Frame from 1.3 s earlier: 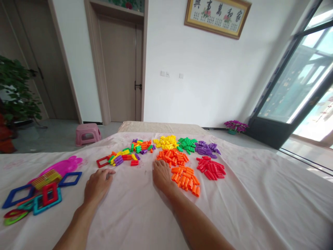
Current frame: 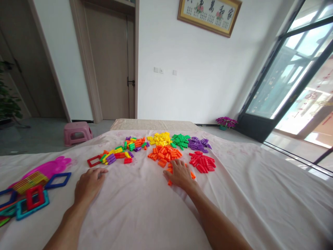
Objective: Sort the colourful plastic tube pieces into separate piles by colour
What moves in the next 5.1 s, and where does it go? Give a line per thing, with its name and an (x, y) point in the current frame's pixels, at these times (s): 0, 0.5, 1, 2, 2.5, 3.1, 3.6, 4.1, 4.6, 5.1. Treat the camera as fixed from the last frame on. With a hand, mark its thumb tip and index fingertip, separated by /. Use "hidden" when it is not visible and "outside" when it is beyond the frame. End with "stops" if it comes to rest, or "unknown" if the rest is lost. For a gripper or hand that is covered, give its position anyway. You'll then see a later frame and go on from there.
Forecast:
red plastic tube piece: (128, 160) (128, 160) (128, 160) (135, 159) (183, 148) hidden hidden hidden hidden hidden
red plastic tube piece: (120, 156) (120, 156) (120, 156) (120, 156) (120, 156) (120, 156) (118, 157) (111, 167) (121, 169) (121, 169)
orange plastic tube piece: hidden hidden hidden hidden hidden (122, 155) (123, 157) (121, 168) (152, 148) hidden
left hand: (102, 174)/(105, 172) (102, 174)/(105, 172) (101, 174)/(106, 172) (102, 174)/(106, 172) (101, 174)/(106, 172) (102, 174)/(107, 172) (101, 174)/(106, 171) (115, 169)/(116, 167) (114, 172)/(114, 167) (100, 171)/(102, 168)
right hand: (166, 171)/(170, 164) (169, 173)/(172, 168) (148, 171)/(146, 166) (137, 154)/(135, 160) (183, 149)/(182, 148) (144, 157)/(140, 151) (125, 157)/(124, 155) (126, 170)/(123, 168) (155, 151)/(154, 148) (143, 159)/(138, 155)

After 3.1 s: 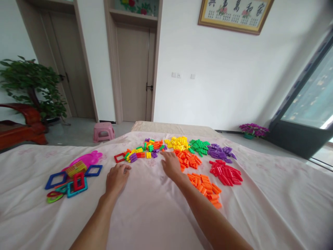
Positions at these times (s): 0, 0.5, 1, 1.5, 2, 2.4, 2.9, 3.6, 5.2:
red plastic tube piece: (139, 155) (140, 157) (136, 165) (145, 169) (145, 169) (147, 171) (173, 161) hidden hidden
orange plastic tube piece: (143, 155) (144, 158) (143, 167) (171, 152) hidden hidden hidden hidden hidden
left hand: (126, 171)/(129, 169) (125, 170)/(129, 169) (137, 168)/(137, 166) (136, 170)/(136, 166) (124, 167)/(126, 165) (125, 168)/(127, 167) (126, 168)/(127, 168) (121, 168)/(124, 164) unknown
right hand: (164, 160)/(160, 153) (145, 157)/(144, 156) (147, 170)/(144, 168) (174, 155)/(173, 152) (163, 162)/(157, 157) (148, 174)/(147, 169) (174, 165)/(172, 163) (169, 168)/(165, 161) (147, 176)/(144, 174)

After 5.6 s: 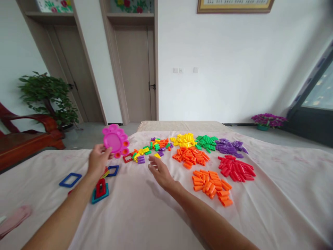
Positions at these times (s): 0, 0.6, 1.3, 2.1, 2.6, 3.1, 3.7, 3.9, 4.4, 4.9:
pink flower-shaped plastic plate: (116, 141) (166, 134) (165, 140) (158, 134) (152, 143) (150, 147) (160, 153) (160, 154) (159, 156) (130, 164)
bunch of mixed-colour tube pieces: (151, 149) (151, 149) (150, 149) (149, 157) (148, 158) (150, 159) (151, 174) (151, 175) (152, 183) (148, 182)
left hand: (117, 149)/(114, 147) (131, 161)/(129, 157) (128, 164)/(127, 158) (129, 163)/(127, 157) (129, 163)/(126, 156) (142, 150)/(142, 150) (143, 164)/(144, 160) (150, 161)/(149, 157) (153, 160)/(153, 161) unknown
right hand: (150, 166)/(149, 158) (172, 140)/(171, 142) (172, 142)/(172, 142) (167, 137)/(164, 135) (162, 143)/(159, 143) (163, 150)/(158, 149) (174, 160)/(168, 157) (174, 160)/(169, 158) (171, 167)/(166, 162) (166, 173)/(163, 167)

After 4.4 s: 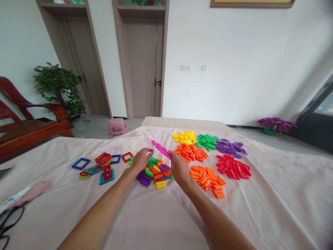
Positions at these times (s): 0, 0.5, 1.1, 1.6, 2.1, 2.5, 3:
pink flower-shaped plastic plate: (161, 149) (133, 153) (100, 158) stops
orange plastic tube piece: hidden hidden hidden hidden (166, 164) (183, 156) hidden
right hand: (171, 159)/(167, 155) (166, 164)/(164, 159) (167, 170)/(166, 163) (170, 165)/(169, 161) (170, 164)/(171, 164) (185, 151)/(185, 153) (181, 159)/(179, 154)

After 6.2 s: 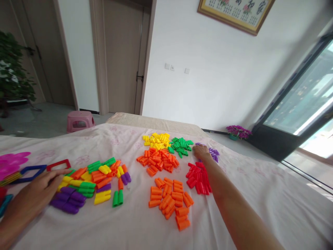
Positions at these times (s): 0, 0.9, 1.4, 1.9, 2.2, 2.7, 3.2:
purple plastic tube piece: (126, 178) (126, 178) (126, 178) (126, 178) (126, 178) (124, 175) (119, 179)
green plastic tube piece: (118, 198) (118, 198) (118, 198) (118, 198) (115, 197) (116, 191) (114, 192)
left hand: (61, 174)/(66, 171) (63, 173)/(69, 171) (63, 174)/(69, 170) (64, 173)/(70, 170) (69, 175)/(74, 169) (86, 183)/(88, 167) (67, 172)/(75, 169)
right hand: (196, 150)/(192, 149) (179, 155)/(183, 145) (179, 152)/(184, 146) (134, 187)/(133, 171) (112, 206)/(112, 192) (112, 201)/(119, 178) (128, 191)/(124, 181)

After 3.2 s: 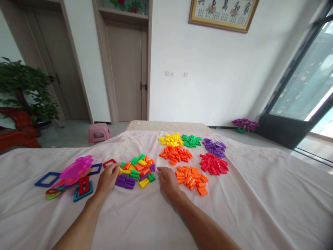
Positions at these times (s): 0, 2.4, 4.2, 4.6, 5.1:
purple plastic tube piece: (153, 168) (206, 142) hidden hidden hidden
green plastic tube piece: (151, 177) (151, 177) (191, 139) hidden hidden
right hand: (162, 175)/(157, 169) (205, 146)/(203, 141) (188, 143)/(188, 140) (150, 175)/(144, 170) (150, 170)/(152, 171)

